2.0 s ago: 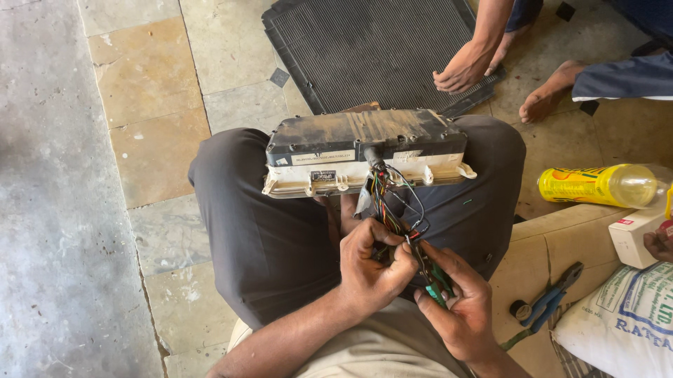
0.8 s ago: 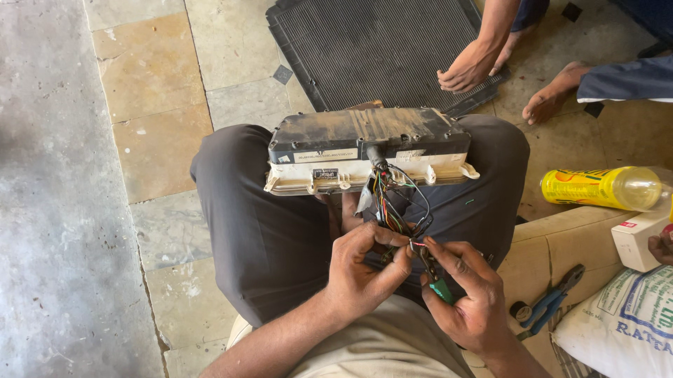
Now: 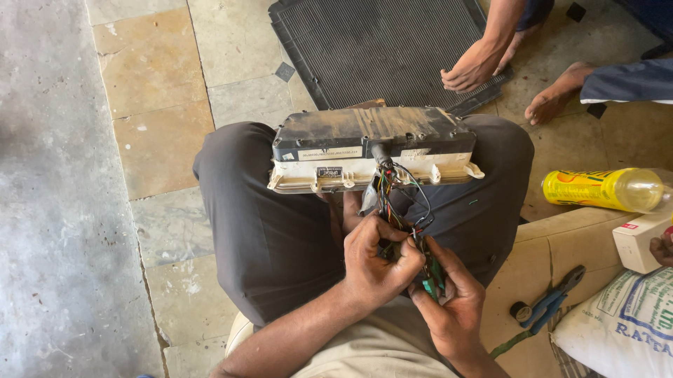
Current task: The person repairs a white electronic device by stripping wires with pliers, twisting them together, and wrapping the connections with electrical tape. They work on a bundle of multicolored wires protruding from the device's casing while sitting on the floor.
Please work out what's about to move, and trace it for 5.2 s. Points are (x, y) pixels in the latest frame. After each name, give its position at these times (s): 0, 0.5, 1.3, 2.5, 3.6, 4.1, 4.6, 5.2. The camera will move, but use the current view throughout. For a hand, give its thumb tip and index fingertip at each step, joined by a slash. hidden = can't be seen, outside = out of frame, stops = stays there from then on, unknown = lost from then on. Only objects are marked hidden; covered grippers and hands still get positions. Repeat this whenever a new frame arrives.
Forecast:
green-handled wire stripper pliers: (429, 272) (429, 273) (444, 276) (446, 272) (427, 268) (420, 265) (445, 259) (455, 268)
left hand: (410, 239)/(394, 239) (415, 243)/(400, 241) (417, 247)/(410, 237) (408, 245)/(405, 235) (409, 236)/(400, 232) (406, 236)/(398, 232) (403, 239)/(394, 236) (407, 247)/(401, 233)
right hand: (418, 290)/(427, 240) (416, 298)/(427, 246) (429, 282)/(440, 237) (431, 288)/(439, 239) (410, 288)/(421, 238) (407, 293)/(416, 236) (422, 279)/(448, 224) (436, 274)/(443, 234)

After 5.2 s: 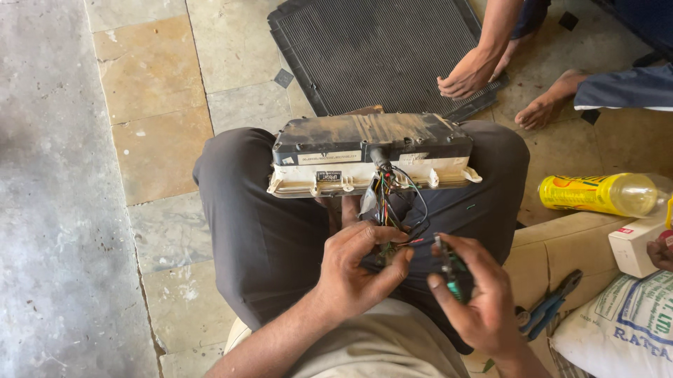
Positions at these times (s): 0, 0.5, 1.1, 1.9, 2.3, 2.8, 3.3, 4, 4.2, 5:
green-handled wire stripper pliers: (452, 272) (427, 276) (424, 281) (475, 279) (543, 257) (567, 199) (441, 149) (416, 162) (432, 146) (462, 157)
bundle of multicolored wires: (388, 207) (388, 205) (390, 207) (391, 209) (396, 210) (393, 211) (383, 200) (379, 196) (378, 200) (380, 203)
left hand: (405, 251)/(400, 237) (404, 249)/(403, 238) (406, 255)/(395, 249) (408, 251)/(400, 245) (367, 235)/(348, 217) (382, 183)/(391, 168) (390, 153)/(378, 146) (367, 137)/(380, 127) (372, 156)/(381, 142) (381, 169)/(378, 164)
right hand: (434, 278)/(441, 238) (414, 281)/(420, 240) (418, 309)/(412, 254) (459, 304)/(464, 246) (546, 247)/(570, 226) (541, 214)/(574, 169) (403, 177)/(423, 145) (388, 181)/(405, 144) (390, 175)/(410, 144) (406, 182)/(442, 153)

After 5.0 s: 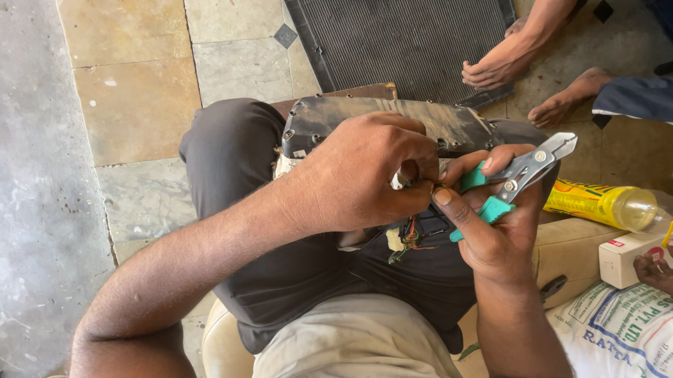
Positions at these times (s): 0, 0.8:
green-handled wire stripper pliers: (512, 180) (485, 164)
left hand: (425, 187)/(421, 180) (414, 198)/(443, 156)
right hand: (442, 196)/(489, 172) (452, 184)/(461, 147)

